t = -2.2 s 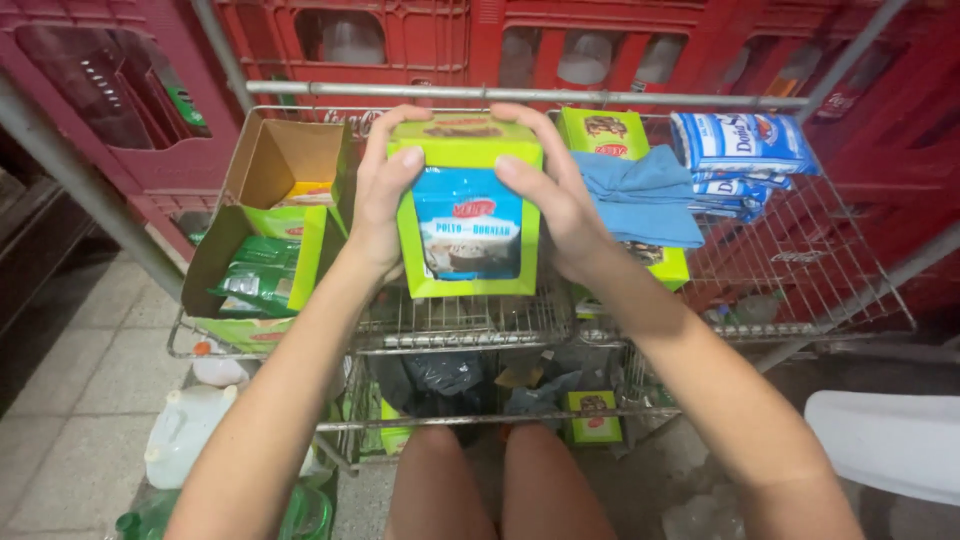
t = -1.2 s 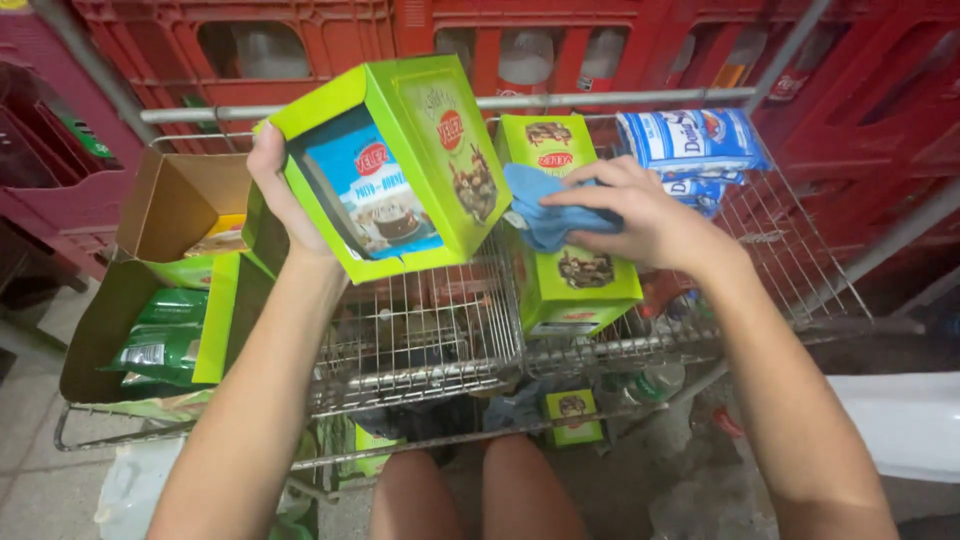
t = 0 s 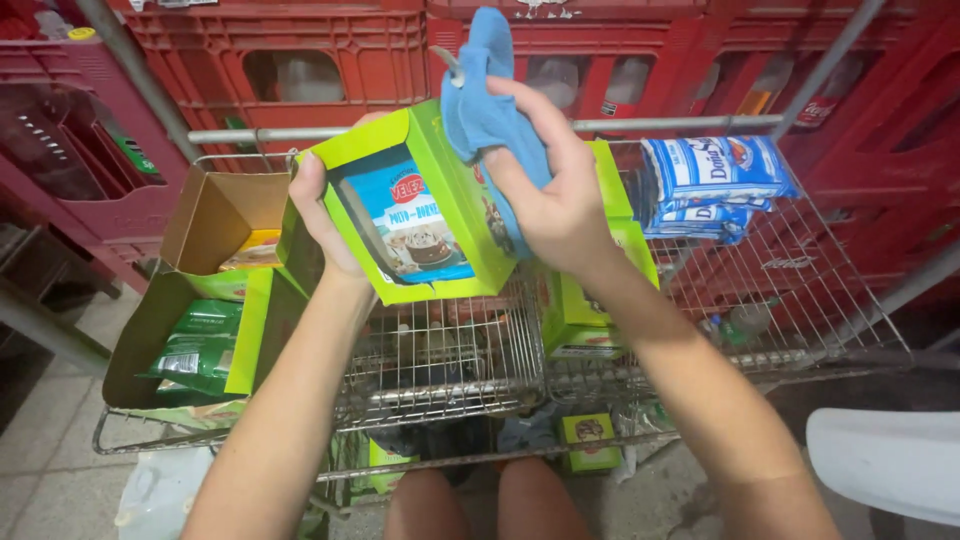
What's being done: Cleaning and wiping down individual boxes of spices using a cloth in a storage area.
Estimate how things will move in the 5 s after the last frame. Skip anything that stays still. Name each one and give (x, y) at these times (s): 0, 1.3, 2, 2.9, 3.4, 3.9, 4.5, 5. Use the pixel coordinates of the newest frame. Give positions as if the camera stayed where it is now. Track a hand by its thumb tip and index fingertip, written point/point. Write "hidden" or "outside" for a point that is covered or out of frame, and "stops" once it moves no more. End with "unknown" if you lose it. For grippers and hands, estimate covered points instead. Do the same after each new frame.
green Velez spice box with blue baking powder packets: (420, 202) (435, 223) (348, 167) (403, 204) (338, 167) (387, 196) (354, 176) (392, 198)
blue cleaning cloth: (492, 120) (512, 126) (478, 190) (463, 177) (470, 200) (455, 177) (476, 197) (475, 165)
left hand: (313, 155)/(389, 125) (334, 152)/(412, 117) (228, 159)/(284, 93) (285, 140)/(368, 104) (216, 164)/(265, 101) (271, 142)/(347, 101) (252, 152)/(309, 103) (280, 138)/(351, 105)
right hand: (490, 149)/(487, 91) (516, 164)/(515, 99) (484, 238)/(474, 184) (511, 192)/(486, 185) (498, 244)/(474, 199) (506, 195)/(464, 171) (489, 199)/(478, 192) (507, 182)/(476, 152)

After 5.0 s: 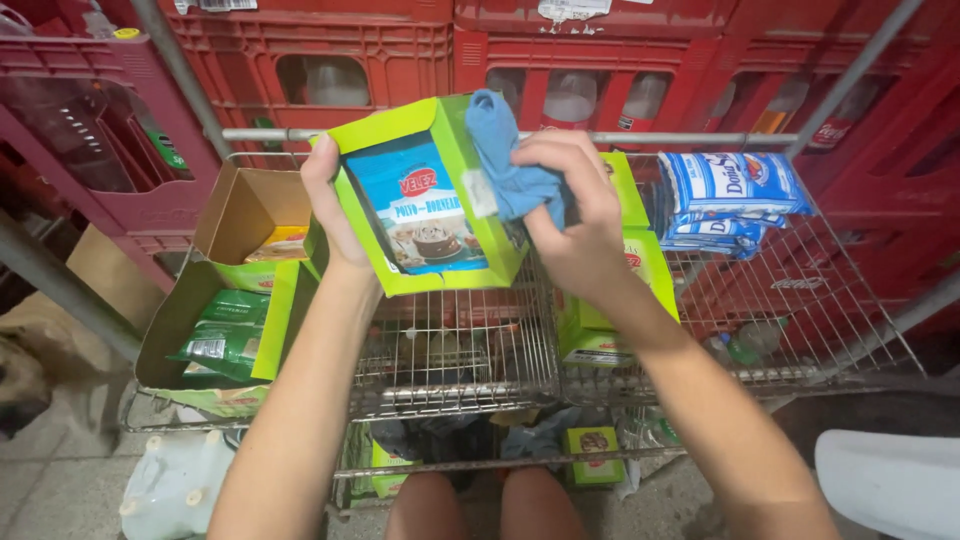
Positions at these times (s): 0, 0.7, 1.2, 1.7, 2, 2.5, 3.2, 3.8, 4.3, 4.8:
green Velez spice box with blue baking powder packets: (426, 195) (417, 187) (477, 287) (518, 353) (517, 363) (501, 345) (520, 370) (520, 356) (513, 366) (509, 357)
blue cleaning cloth: (510, 165) (525, 183) (626, 149) (570, 261) (485, 283) (532, 388) (427, 317) (567, 307) (429, 357) (562, 312)
left hand: (327, 133)/(393, 106) (316, 144)/(373, 114) (419, 315)/(422, 221) (474, 404)/(402, 241) (478, 414)/(417, 255) (479, 425)/(408, 253) (480, 420)/(457, 344) (481, 430)/(420, 256) (476, 432)/(427, 267) (478, 433)/(408, 261)
right hand: (537, 183)/(512, 153) (533, 201)/(526, 183) (620, 146)/(638, 128) (601, 282)/(555, 214) (550, 291)/(481, 256) (603, 385)/(514, 369) (497, 304)/(422, 305) (621, 318)/(552, 293) (504, 352)/(426, 353) (601, 342)/(543, 299)

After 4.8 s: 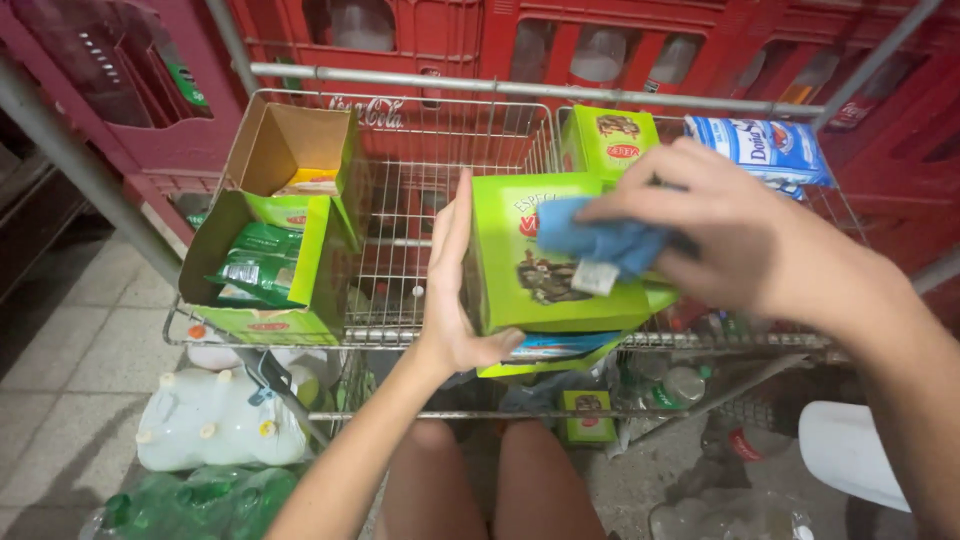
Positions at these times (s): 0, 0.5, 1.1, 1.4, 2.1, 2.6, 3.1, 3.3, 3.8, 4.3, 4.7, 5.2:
green Velez spice box with blue baking powder packets: (552, 270) (547, 291) (557, 271) (557, 273) (553, 268) (557, 278) (555, 273) (558, 271) (567, 265) (685, 293) (725, 271) (731, 259)
blue cleaning cloth: (600, 237) (469, 246) (606, 238) (511, 196) (615, 257) (490, 216) (670, 285) (760, 268) (719, 325) (765, 346) (775, 352) (767, 371)
left hand: (522, 334)/(459, 179) (515, 321)/(448, 185) (520, 333)/(463, 176) (521, 329)/(497, 195) (520, 337)/(465, 181) (519, 334)/(492, 203) (518, 335)/(467, 181) (508, 327)/(473, 181) (483, 280)/(513, 179) (680, 267)/(660, 122) (680, 218)/(697, 192) (771, 325)/(655, 163)
right hand: (633, 268)/(584, 222) (530, 246)/(470, 234) (643, 251)/(591, 220) (554, 197)/(497, 183) (653, 263)/(602, 239) (544, 210)/(486, 202) (739, 292)/(667, 262) (775, 285)/(782, 249) (724, 309)/(698, 284) (751, 336)/(690, 304) (772, 343)/(718, 293) (753, 349)/(707, 298)

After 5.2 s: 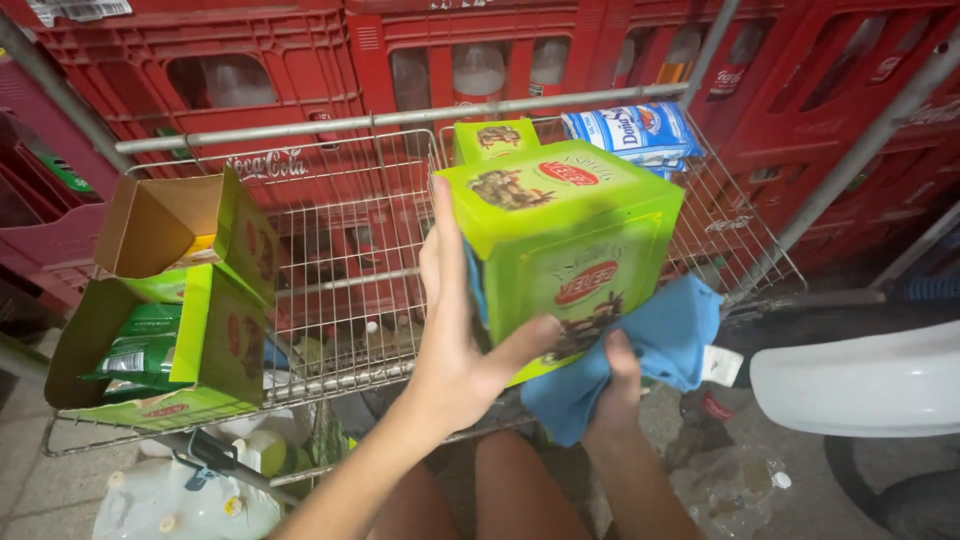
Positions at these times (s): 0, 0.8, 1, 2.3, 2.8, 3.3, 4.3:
green Velez spice box with blue baking powder packets: (558, 255) (477, 210) (473, 178) (434, 168) (429, 175) (412, 152) (414, 151)
blue cleaning cloth: (638, 348) (647, 318) (704, 240) (579, 203) (543, 100) (510, 264) (475, 237)
left hand: (559, 320)/(428, 188) (433, 201)/(434, 150) (408, 151)/(422, 122) (365, 158)/(381, 120) (349, 168)/(394, 138) (325, 161)/(363, 124) (336, 161)/(370, 127)
right hand: (615, 332)/(580, 289) (584, 313)/(634, 269) (648, 235)/(737, 187) (577, 195)/(569, 167) (553, 135)/(542, 74) (548, 278)/(510, 261) (515, 251)/(482, 245)

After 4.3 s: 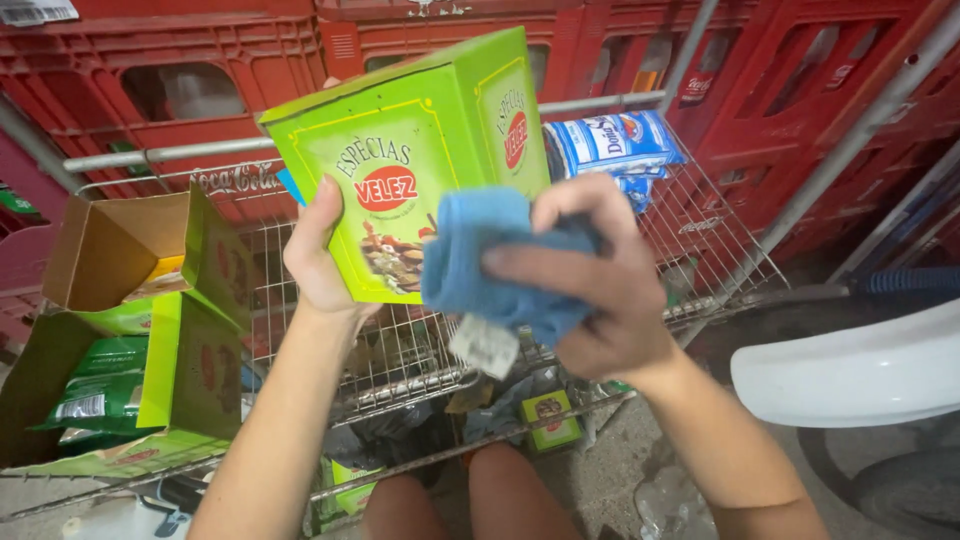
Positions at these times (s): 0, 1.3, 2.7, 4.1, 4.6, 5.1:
green Velez spice box with blue baking powder packets: (413, 168) (416, 178) (430, 193) (409, 175) (420, 182) (469, 210)
blue cleaning cloth: (495, 262) (537, 293) (569, 256) (566, 199) (548, 271) (558, 304)
left hand: (329, 182)/(364, 143) (340, 182)/(338, 131) (367, 185)/(372, 134) (343, 179)/(348, 134) (344, 186)/(337, 123) (415, 205)/(420, 145)
right hand: (535, 275)/(506, 272) (550, 325)/(528, 284) (590, 268)/(571, 226) (568, 203)/(574, 153) (566, 175)/(494, 169) (572, 219)/(497, 218)

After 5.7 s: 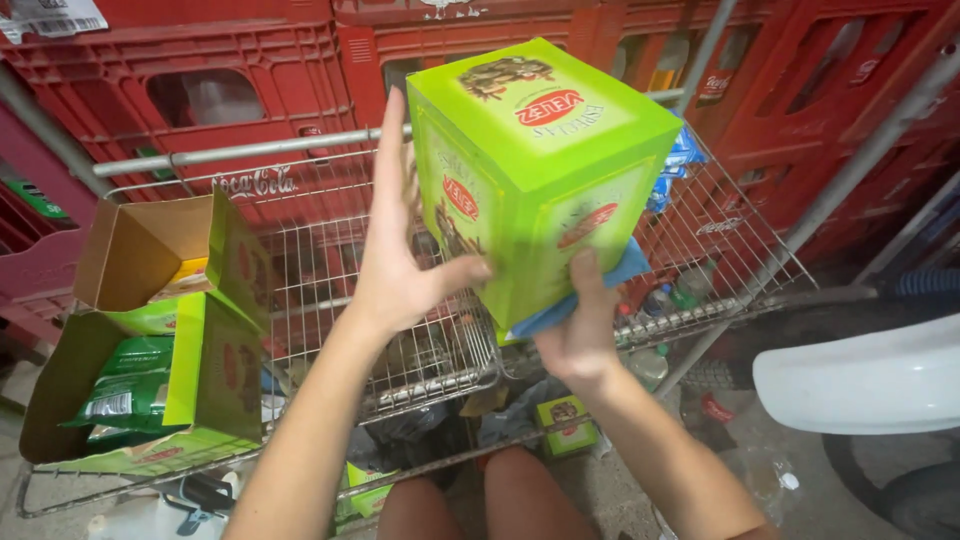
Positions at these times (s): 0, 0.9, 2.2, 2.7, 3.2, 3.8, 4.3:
green Velez spice box with blue baking powder packets: (537, 177) (423, 182) (412, 178) (419, 192) stops
blue cleaning cloth: (578, 297) (551, 232) (539, 252) (558, 154) (529, 281) (558, 158) (529, 252)
left hand: (493, 265)/(394, 98) (396, 251)/(399, 158) (354, 234)/(359, 141) (378, 250)/(385, 158) (367, 247)/(377, 155) (376, 246)/(391, 159) (369, 246)/(376, 150)
right hand: (581, 253)/(546, 211) (582, 280)/(576, 203) (543, 311)/(538, 254) (565, 221)/(570, 138) (529, 342)/(522, 278) (567, 212)/(566, 134) (534, 319)/(519, 259)

